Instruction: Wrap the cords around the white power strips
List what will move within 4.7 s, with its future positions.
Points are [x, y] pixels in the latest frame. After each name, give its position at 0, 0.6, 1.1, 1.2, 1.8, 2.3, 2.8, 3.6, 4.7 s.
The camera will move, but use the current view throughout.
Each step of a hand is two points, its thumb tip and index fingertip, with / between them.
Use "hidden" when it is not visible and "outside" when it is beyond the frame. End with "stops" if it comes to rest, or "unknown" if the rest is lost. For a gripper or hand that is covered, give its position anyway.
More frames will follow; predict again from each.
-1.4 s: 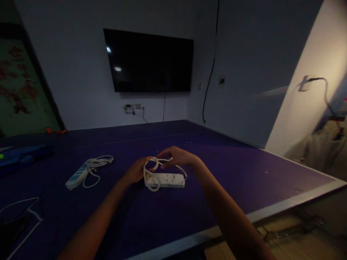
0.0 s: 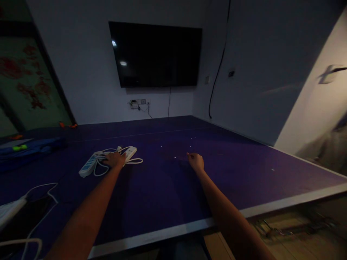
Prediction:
left hand: [125, 153]/[121, 156] [147, 168]/[149, 169] [146, 165]/[146, 167] [146, 166]/[146, 168] [147, 165]/[146, 169] [147, 166]/[147, 169] [146, 167]/[147, 169] [148, 168]/[148, 170] [149, 169]/[149, 172]
right hand: [187, 153]/[187, 158] [183, 154]/[186, 163] [182, 156]/[185, 165] stops

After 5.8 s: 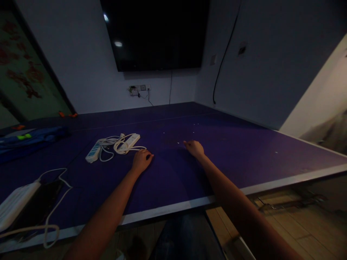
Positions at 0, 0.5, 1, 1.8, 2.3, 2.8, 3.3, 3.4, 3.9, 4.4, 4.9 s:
left hand: [153, 155]/[153, 158] [154, 156]/[152, 159] [154, 156]/[152, 159] [154, 156]/[152, 158] [153, 156]/[152, 158] [153, 156]/[152, 159] [153, 156]/[152, 158] [153, 156]/[152, 158] [153, 155]/[152, 159] [152, 156]/[152, 155] [143, 158]/[151, 153]
right hand: [184, 143]/[186, 149] [182, 143]/[184, 148] [182, 143]/[185, 149] [182, 143]/[184, 149] [182, 143]/[184, 149] [183, 143]/[185, 149] [183, 143]/[185, 149] [183, 142]/[185, 149] [183, 143]/[186, 149] [183, 143]/[186, 149] [190, 146]/[185, 143]

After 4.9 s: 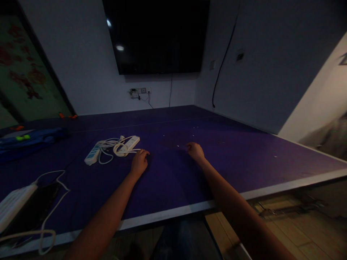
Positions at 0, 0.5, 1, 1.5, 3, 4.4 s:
left hand: [143, 160]/[151, 156] [144, 160]/[151, 155] [144, 159]/[151, 155] [145, 159]/[152, 155] [168, 171]/[177, 164] [169, 171]/[176, 163]
right hand: [190, 149]/[185, 146] [190, 150]/[185, 147] [189, 149]/[185, 148] [189, 149]/[184, 148] [170, 152]/[171, 157] [170, 152]/[171, 156]

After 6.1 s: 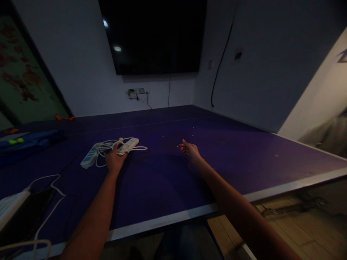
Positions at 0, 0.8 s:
right hand: [182, 140]/[180, 147] [163, 162]/[158, 150]

